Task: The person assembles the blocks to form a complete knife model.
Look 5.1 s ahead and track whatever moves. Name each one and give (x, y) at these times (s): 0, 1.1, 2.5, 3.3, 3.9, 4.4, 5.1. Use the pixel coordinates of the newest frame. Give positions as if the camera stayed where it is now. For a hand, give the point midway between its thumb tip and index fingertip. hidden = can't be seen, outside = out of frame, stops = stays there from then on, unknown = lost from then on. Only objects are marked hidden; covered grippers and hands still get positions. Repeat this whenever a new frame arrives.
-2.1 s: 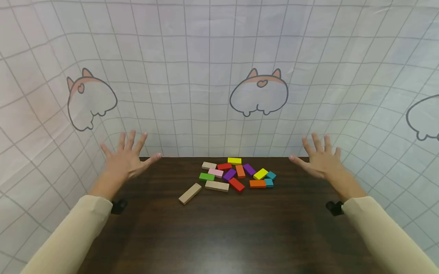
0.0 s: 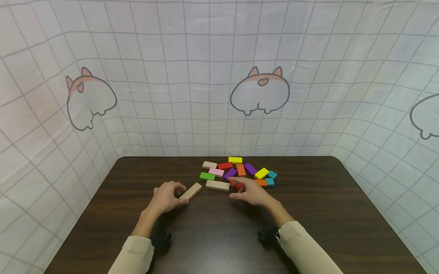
long natural wood block: (218, 185) (219, 187) (221, 200) (219, 199) stops
right hand: (228, 185) (224, 185) (228, 197) stops

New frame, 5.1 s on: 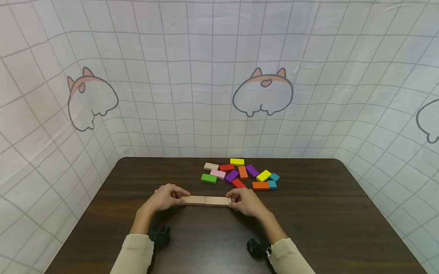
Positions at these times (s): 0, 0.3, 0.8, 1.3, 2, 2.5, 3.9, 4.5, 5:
red block: (239, 184) (239, 184) (239, 184) (239, 185) (244, 195) (245, 201) (239, 198) stops
right hand: (226, 199) (232, 193) (242, 185) (239, 186) (246, 194) (247, 198) (241, 196) (242, 195) (256, 183)

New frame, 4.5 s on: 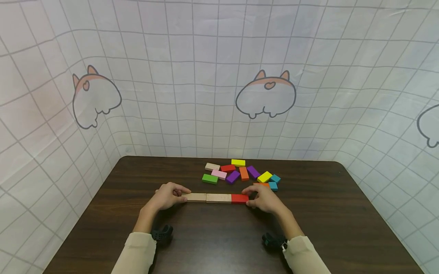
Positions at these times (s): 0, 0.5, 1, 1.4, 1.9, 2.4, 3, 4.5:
orange block: (263, 185) (263, 185) (263, 185) (261, 187) (261, 189) (264, 199) (263, 199) (257, 199)
right hand: (243, 196) (258, 184) (264, 183) (261, 184) (260, 187) (263, 196) (263, 197) (257, 197)

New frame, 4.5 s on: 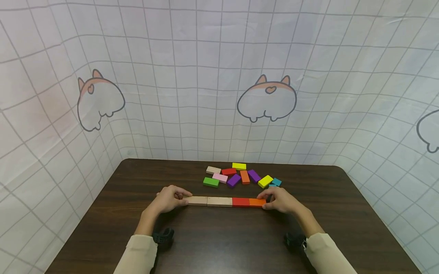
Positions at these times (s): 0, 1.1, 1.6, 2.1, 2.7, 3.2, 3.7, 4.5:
yellow block: (265, 181) (265, 181) (265, 181) (265, 181) (264, 182) (263, 181) (269, 184) (278, 204)
right hand: (258, 200) (267, 179) (268, 174) (267, 177) (264, 179) (264, 178) (269, 181) (278, 201)

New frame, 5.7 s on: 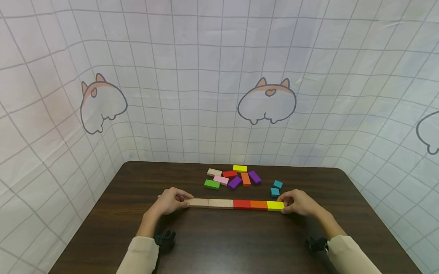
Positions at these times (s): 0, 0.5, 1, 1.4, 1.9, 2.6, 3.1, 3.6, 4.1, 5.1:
purple block: (254, 177) (254, 177) (254, 177) (254, 177) (254, 177) (255, 177) (256, 177) (258, 178) (260, 181) (250, 203)
right hand: (276, 204) (276, 204) (275, 200) (270, 185) (259, 177) (252, 176) (254, 176) (257, 176) (259, 178) (250, 201)

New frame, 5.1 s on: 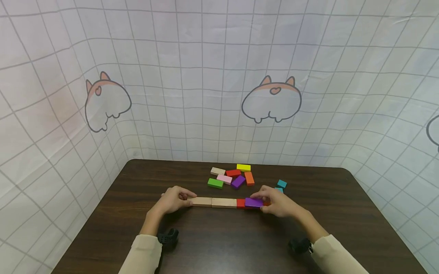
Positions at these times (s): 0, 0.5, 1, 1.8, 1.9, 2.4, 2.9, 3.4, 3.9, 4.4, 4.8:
purple block: (254, 202) (243, 211) (238, 214) (234, 216) (233, 215) (230, 213) stops
right hand: (253, 201) (243, 208) (238, 211) (236, 214) (235, 213) (233, 210) (231, 209) (231, 208) (231, 208) (232, 204) (243, 184)

